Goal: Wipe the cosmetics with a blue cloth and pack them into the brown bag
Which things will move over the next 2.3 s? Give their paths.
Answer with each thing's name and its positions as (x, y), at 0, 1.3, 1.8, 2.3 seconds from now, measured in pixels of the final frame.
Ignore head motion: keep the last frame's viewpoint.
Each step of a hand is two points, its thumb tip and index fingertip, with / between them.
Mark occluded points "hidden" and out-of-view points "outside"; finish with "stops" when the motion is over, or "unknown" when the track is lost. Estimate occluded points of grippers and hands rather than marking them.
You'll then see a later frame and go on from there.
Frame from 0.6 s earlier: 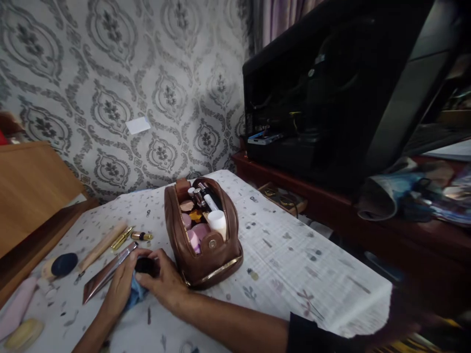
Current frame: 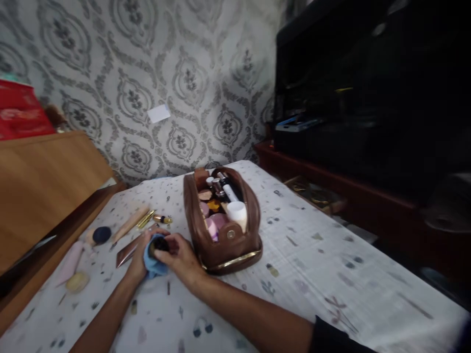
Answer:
blue cloth: (152, 263) (150, 274) (157, 273) (166, 272)
right hand: (152, 255)/(162, 244) (152, 267)/(156, 248) (150, 264)/(153, 247) (156, 257)/(152, 227)

